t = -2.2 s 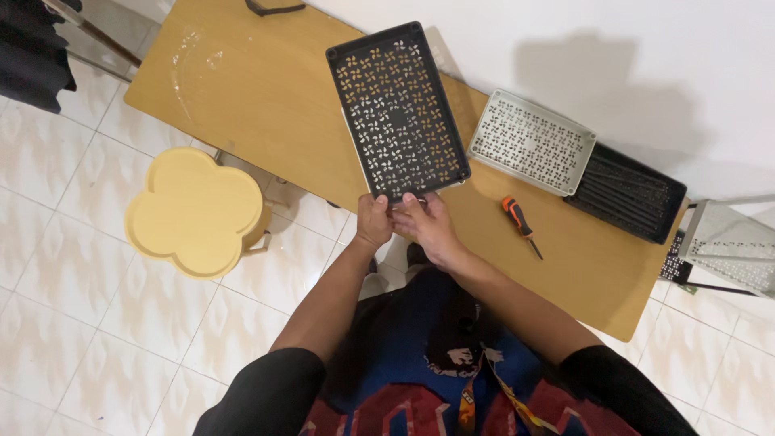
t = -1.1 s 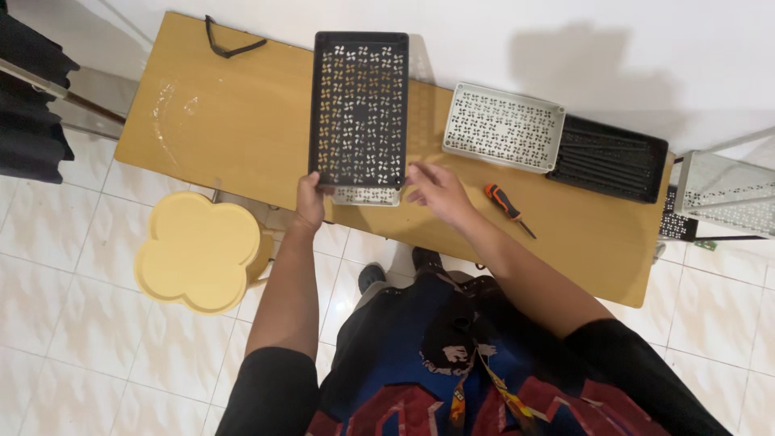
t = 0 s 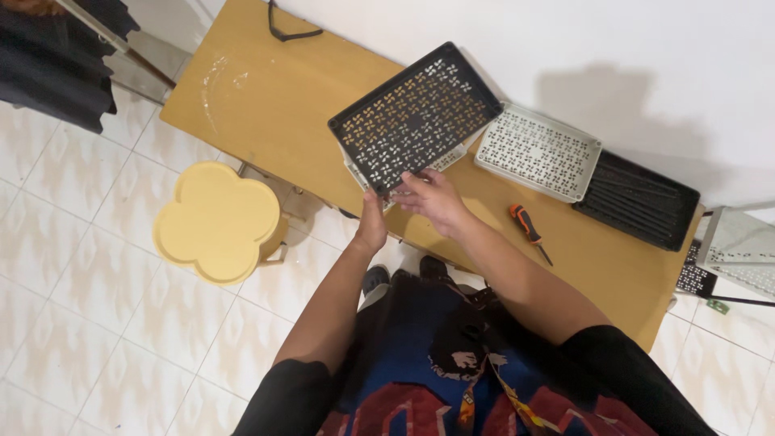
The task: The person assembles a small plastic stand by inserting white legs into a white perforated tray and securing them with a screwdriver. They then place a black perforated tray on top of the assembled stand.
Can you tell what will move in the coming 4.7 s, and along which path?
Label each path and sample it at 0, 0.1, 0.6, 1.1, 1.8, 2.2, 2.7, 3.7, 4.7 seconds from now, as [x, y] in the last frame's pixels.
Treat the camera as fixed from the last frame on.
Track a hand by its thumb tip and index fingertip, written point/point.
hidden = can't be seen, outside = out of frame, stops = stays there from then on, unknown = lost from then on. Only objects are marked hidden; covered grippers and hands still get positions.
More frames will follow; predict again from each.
black perforated tray: [415, 121] [417, 119] [414, 121] [415, 121] [411, 142] [406, 151] [405, 146] [405, 146] [399, 144]
white perforated tray stand with legs: [418, 166] [419, 166] [417, 164] [417, 165] [406, 196] [405, 202] [407, 199] [406, 196] [402, 194]
left hand: [365, 194]/[390, 171] [364, 192]/[388, 170] [380, 186]/[390, 197] [382, 191]/[392, 194] [341, 177]/[347, 166] [354, 139]/[330, 124] [366, 145]/[315, 121] [385, 149]/[333, 108] [383, 147]/[336, 107]
right hand: [407, 173]/[405, 174] [407, 174]/[405, 175] [405, 175]/[405, 176] [404, 178]/[404, 179] [507, 128]/[519, 124] [461, 127]/[488, 101] [449, 128]/[480, 88] [445, 129]/[472, 92] [428, 138]/[465, 89]

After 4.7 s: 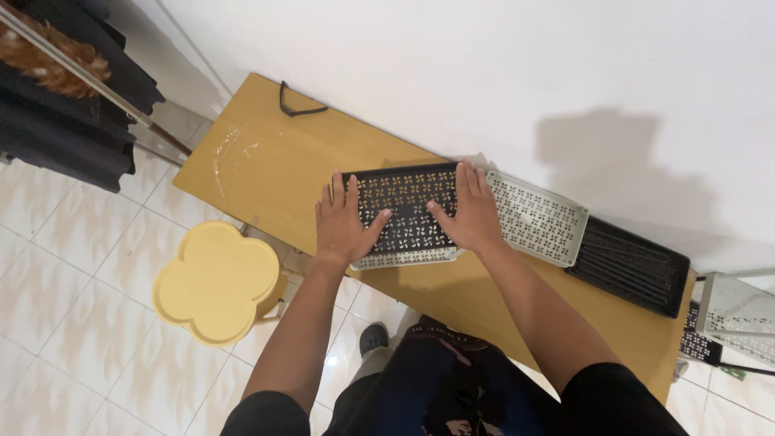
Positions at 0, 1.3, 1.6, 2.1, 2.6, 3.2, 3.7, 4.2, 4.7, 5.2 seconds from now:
black perforated tray: [404, 210] [414, 205] [418, 206] [419, 205] [426, 206] [426, 206] [426, 206] [426, 206] [426, 206] [410, 196]
white perforated tray stand with legs: [406, 256] [426, 252] [439, 249] [441, 251] [421, 254] [421, 254] [421, 254] [421, 254] [421, 254] [402, 243]
orange and black screwdriver: [530, 292] [530, 292] [533, 291] [523, 293] [503, 257] [480, 258] [461, 270] [454, 279] [473, 284] [512, 258]
left hand: [389, 212]/[349, 175] [448, 248]/[430, 206] [446, 249]/[432, 208] [440, 257]/[433, 215] [485, 288]/[484, 259] [433, 282]/[432, 276] [429, 283]/[432, 267] [424, 281]/[421, 272] [454, 276]/[436, 240] [430, 233]/[413, 228]
right hand: [431, 205]/[465, 164] [467, 252]/[468, 235] [510, 290]/[525, 261] [522, 310]/[523, 299] [496, 285]/[482, 268] [467, 268]/[456, 257] [443, 280]/[437, 262] [475, 290]/[471, 272] [472, 292]/[465, 277] [518, 276]/[513, 256]

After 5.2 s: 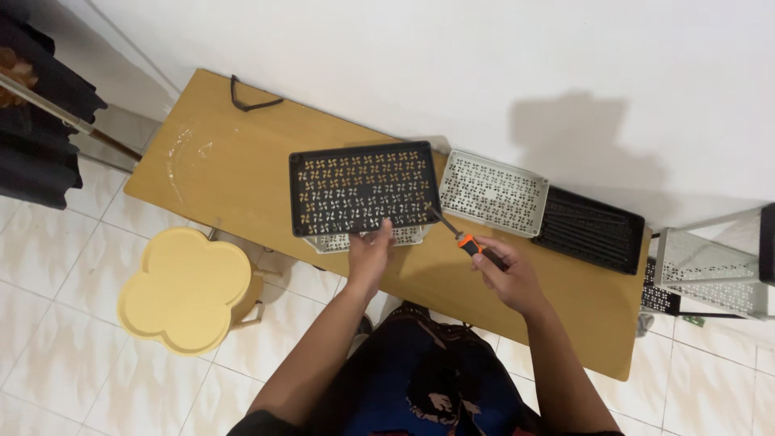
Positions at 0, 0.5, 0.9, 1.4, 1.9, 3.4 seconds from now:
white perforated tray stand with legs: [361, 239] [355, 244] [332, 223] [333, 221] [333, 219] [332, 214]
orange and black screwdriver: [469, 243] [460, 252] [436, 251] [411, 256] [349, 257] [366, 252]
left hand: [387, 225]/[372, 221] [336, 209]/[341, 208] [382, 260]/[337, 216] [390, 257]/[377, 240] [391, 257]/[371, 228] [387, 252]/[374, 242]
right hand: [477, 260]/[472, 241] [470, 269]/[466, 251] [450, 262]/[442, 245] [432, 262]/[421, 246] [358, 258]/[352, 247] [387, 253]/[392, 232]

